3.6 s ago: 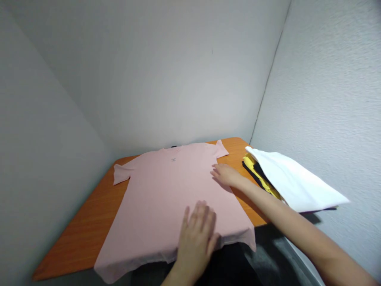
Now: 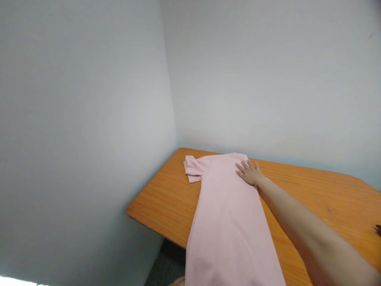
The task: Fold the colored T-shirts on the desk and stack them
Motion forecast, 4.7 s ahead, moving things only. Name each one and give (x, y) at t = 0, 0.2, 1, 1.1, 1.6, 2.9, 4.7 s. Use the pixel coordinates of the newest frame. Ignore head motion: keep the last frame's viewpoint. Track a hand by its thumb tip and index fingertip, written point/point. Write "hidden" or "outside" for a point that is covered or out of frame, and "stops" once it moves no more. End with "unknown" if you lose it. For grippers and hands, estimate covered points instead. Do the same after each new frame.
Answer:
pink T-shirt: (229, 218) (232, 215) (228, 212) (228, 212) (230, 219) (239, 233) (270, 225)
right hand: (238, 172)/(237, 166) (223, 176)/(226, 166) (212, 180)/(214, 175) (210, 184)/(214, 174) (210, 204)/(214, 188) outside (348, 259)/(352, 266)

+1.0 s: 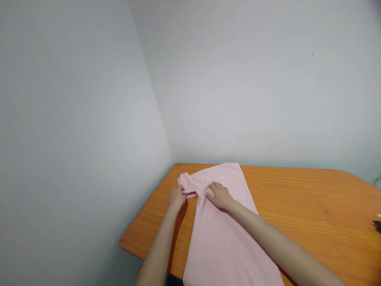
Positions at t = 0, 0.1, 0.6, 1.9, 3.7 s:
pink T-shirt: (226, 226) (226, 227) (228, 235) (237, 249) (264, 235)
left hand: (184, 195)/(185, 192) (183, 194)/(184, 191) (212, 189)/(213, 176) unknown
right hand: (207, 194)/(209, 187) (205, 198)/(209, 186) (206, 220)/(209, 202) outside (337, 263)/(343, 270)

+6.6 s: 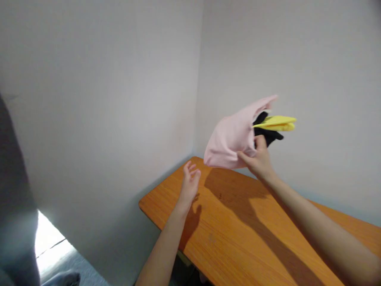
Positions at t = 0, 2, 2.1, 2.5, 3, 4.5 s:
pink T-shirt: (232, 139) (186, 176) stops
black T-shirt with white logo: (271, 137) (260, 245) (260, 244) (269, 271) (258, 274) (331, 280)
yellow T-shirt: (277, 123) (201, 155) stops
plain black folded T-shirt: (261, 118) (193, 165) stops
left hand: (201, 167)/(193, 162) (222, 219)/(225, 210) (230, 223)/(232, 213) outside/(259, 278) (257, 208)/(251, 198) (235, 150)/(228, 145)

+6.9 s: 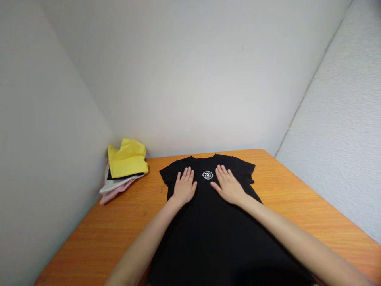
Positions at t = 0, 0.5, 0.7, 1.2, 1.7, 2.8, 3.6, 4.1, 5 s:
black T-shirt with white logo: (214, 222) (214, 222) (214, 222) (215, 219) (216, 220) (194, 215) (197, 202) (198, 204) (204, 219)
left hand: (197, 183)/(194, 173) (207, 205)/(204, 190) (207, 203)/(205, 189) (300, 272)/(297, 277) (297, 271)/(291, 249) (173, 273)/(172, 260) (169, 171)/(166, 171) (178, 163)/(175, 164) (196, 179)/(196, 171)
right hand: (213, 184)/(217, 170) (232, 205)/(235, 187) (237, 201)/(240, 184) (246, 160)/(251, 164) (249, 150)/(251, 155) (183, 180)/(186, 172) (177, 187)/(185, 172) (168, 204)/(178, 187) (154, 251)/(167, 215)

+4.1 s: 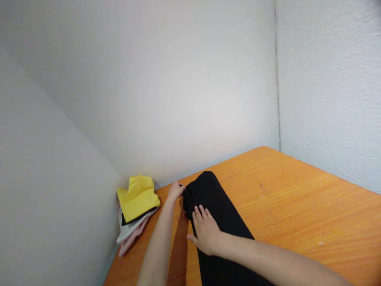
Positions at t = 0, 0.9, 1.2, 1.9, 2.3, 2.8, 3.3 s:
black T-shirt with white logo: (219, 226) (230, 243) (230, 243) (230, 243) outside outside (305, 242)
left hand: (187, 187)/(185, 188) (209, 199)/(207, 190) (207, 197)/(206, 187) outside outside (194, 263)/(198, 251) (223, 240)/(213, 221)
right hand: (187, 236)/(193, 213) outside/(189, 250) outside outside outside (269, 240)/(262, 239) (223, 233)/(222, 210)

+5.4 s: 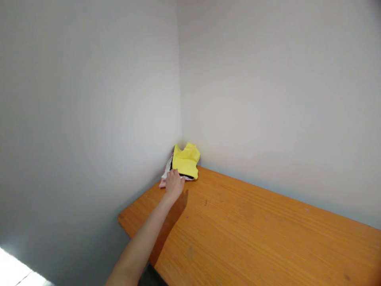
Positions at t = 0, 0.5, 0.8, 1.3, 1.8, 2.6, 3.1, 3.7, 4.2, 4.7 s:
yellow T-shirt: (186, 160) (213, 206) (246, 262) outside outside outside outside (264, 274) (243, 260) (243, 260)

